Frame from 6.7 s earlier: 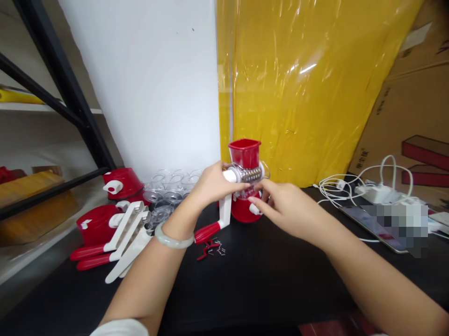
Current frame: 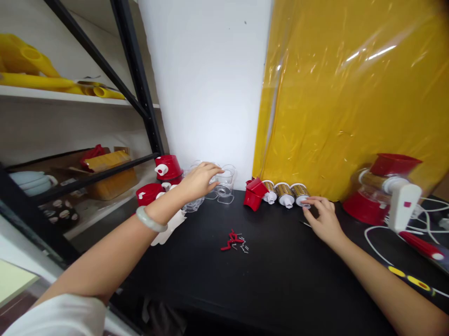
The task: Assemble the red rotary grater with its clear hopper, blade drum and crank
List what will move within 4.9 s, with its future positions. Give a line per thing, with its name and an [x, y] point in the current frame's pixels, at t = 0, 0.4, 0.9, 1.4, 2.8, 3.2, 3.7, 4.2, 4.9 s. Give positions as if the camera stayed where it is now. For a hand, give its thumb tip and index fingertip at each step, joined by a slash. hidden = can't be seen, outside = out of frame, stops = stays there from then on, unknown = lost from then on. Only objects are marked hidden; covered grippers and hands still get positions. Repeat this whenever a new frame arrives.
clear plastic hopper housing: [225, 184] [228, 184] [233, 190] [290, 220] [290, 221] [288, 223] [286, 222] [284, 222] [285, 210]
small clear plastic mounting plate: [194, 201] [194, 201] [194, 201] [194, 201] [195, 199] [211, 192] [271, 177] [274, 179] [280, 184]
left hand: [220, 183]/[225, 174] [227, 179]/[230, 178] [229, 185]/[229, 187] [267, 232]/[273, 236] [192, 201]/[194, 199] [208, 194]/[210, 190] [265, 176]/[271, 175] [265, 179]/[268, 179] [264, 188]/[272, 184]
right hand: [304, 208]/[302, 203] [306, 207]/[303, 203] [305, 207]/[302, 201] [295, 238]/[309, 194] [305, 215]/[304, 199] [302, 217]/[300, 202] [300, 218]/[300, 203] [301, 224]/[297, 202] [282, 188]/[275, 170]

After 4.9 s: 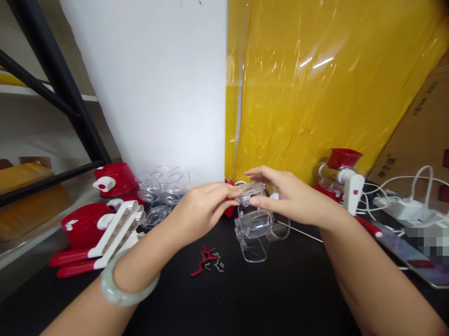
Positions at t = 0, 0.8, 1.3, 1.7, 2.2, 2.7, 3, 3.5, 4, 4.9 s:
small clear plastic mounting plate: [250, 193] [253, 191] [254, 209] [257, 215] [261, 210] [254, 215] [252, 216] [253, 216] [256, 220] [256, 220]
left hand: [233, 204]/[242, 198] [239, 206]/[248, 198] [239, 202]/[246, 197] [246, 206]/[251, 200] [233, 195]/[238, 183] [235, 199]/[240, 192] [235, 201]/[240, 193] [236, 201]/[241, 193] [235, 200]/[237, 181] [218, 209]/[222, 200]
right hand: [252, 202]/[244, 179] [264, 193]/[256, 179] [269, 221]/[252, 192] [282, 241]/[245, 197] [263, 231]/[243, 190] [254, 243]/[239, 211] [256, 250]/[235, 208] [250, 231]/[234, 205] [263, 253]/[240, 208] [289, 210]/[283, 163]

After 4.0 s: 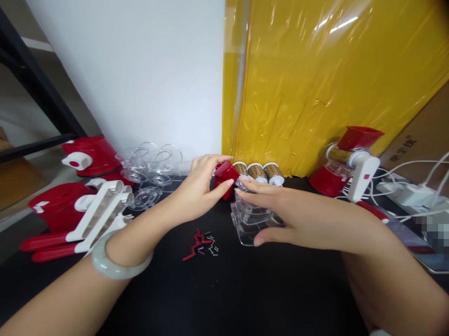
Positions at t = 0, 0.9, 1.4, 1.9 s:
black and yellow screwdriver: [331, 233] [331, 233] [331, 233] [339, 244]
left hand: [231, 182]/[235, 159] [210, 194]/[216, 183] [212, 264]/[214, 261] [220, 262]/[219, 262]
right hand: [263, 245]/[237, 192] [304, 197]/[299, 136] [336, 241]/[336, 224] [353, 245]/[353, 237]

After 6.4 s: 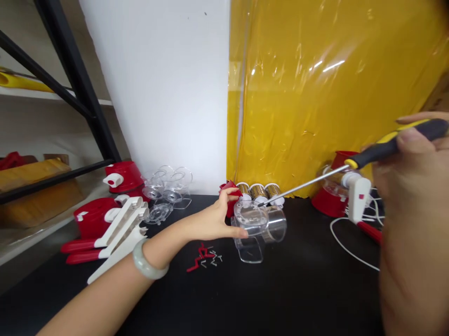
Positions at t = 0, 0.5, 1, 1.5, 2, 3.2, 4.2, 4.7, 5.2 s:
clear plastic hopper housing: [258, 229] [232, 215] [215, 208] [216, 209] [217, 210] [218, 213] [225, 223] stops
small clear plastic mounting plate: [252, 216] [229, 206] [223, 203] [225, 204] [225, 206] [227, 208] [235, 222] stops
black and yellow screwdriver: [354, 163] [352, 172] [324, 172] [306, 173] [301, 175] [289, 180] [301, 220] stops
left hand: [245, 235]/[241, 193] [234, 227]/[221, 203] [218, 215]/[205, 196] [220, 216]/[205, 197] [221, 219]/[207, 199] [222, 222]/[210, 203] [227, 235]/[222, 212] stops
right hand: [403, 138]/[403, 128] [443, 146]/[435, 134] unknown

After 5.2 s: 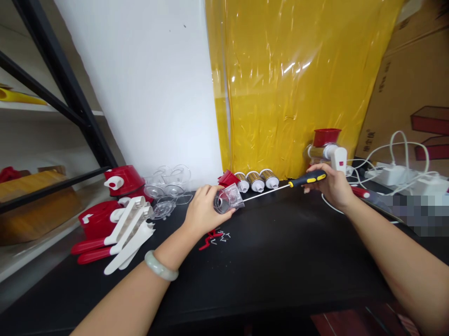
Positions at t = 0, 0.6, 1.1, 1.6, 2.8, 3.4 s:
right hand: [321, 167]/[313, 173] [313, 169]/[311, 177] [312, 169]/[310, 179] [318, 168]/[309, 177] [317, 167]/[309, 177] [311, 173]/[307, 173]

